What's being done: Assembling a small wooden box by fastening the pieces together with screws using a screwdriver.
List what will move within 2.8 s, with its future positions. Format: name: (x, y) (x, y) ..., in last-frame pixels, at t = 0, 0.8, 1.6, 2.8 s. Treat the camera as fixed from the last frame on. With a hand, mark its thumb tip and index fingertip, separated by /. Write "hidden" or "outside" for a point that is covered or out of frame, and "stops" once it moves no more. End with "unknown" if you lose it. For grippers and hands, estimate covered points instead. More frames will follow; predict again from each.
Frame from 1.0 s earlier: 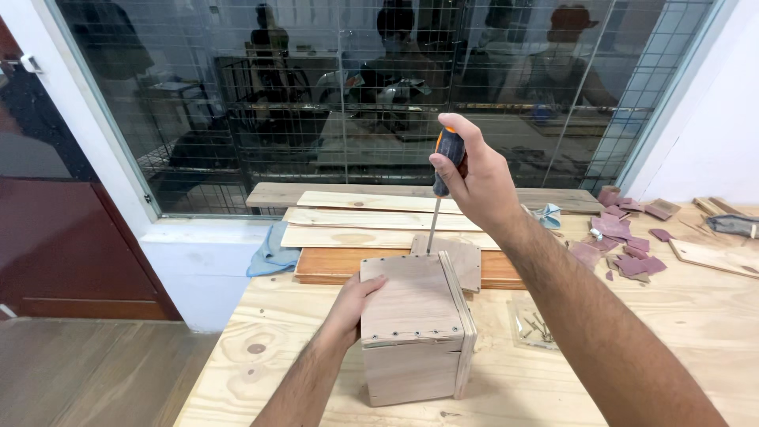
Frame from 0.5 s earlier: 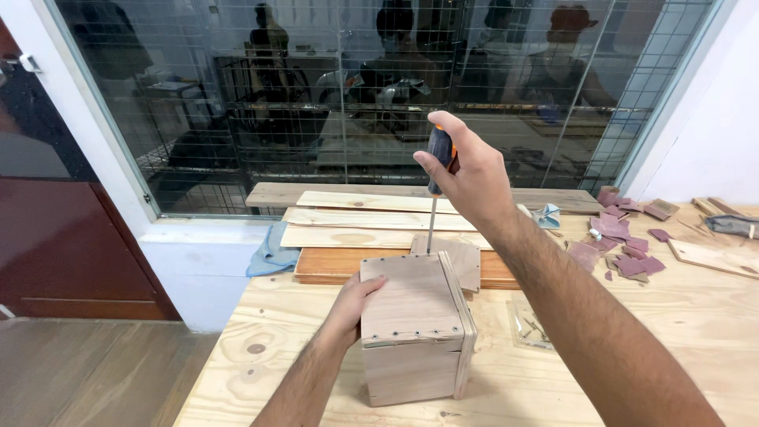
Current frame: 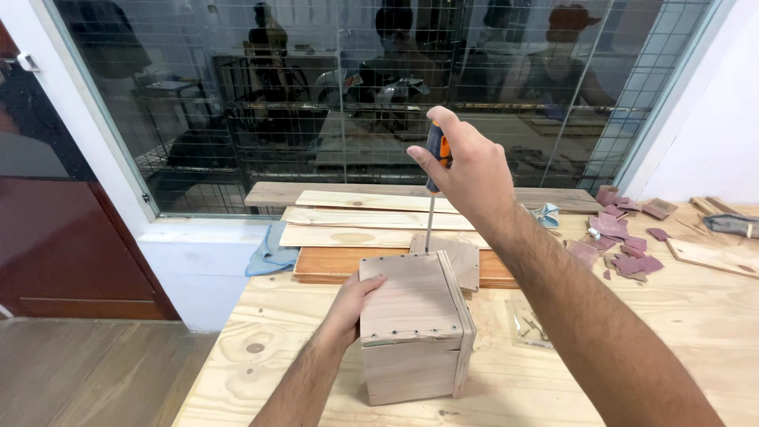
right hand: (416, 151)/(431, 113) (425, 149)/(421, 107) (441, 132)/(446, 98) (455, 141)/(443, 96)

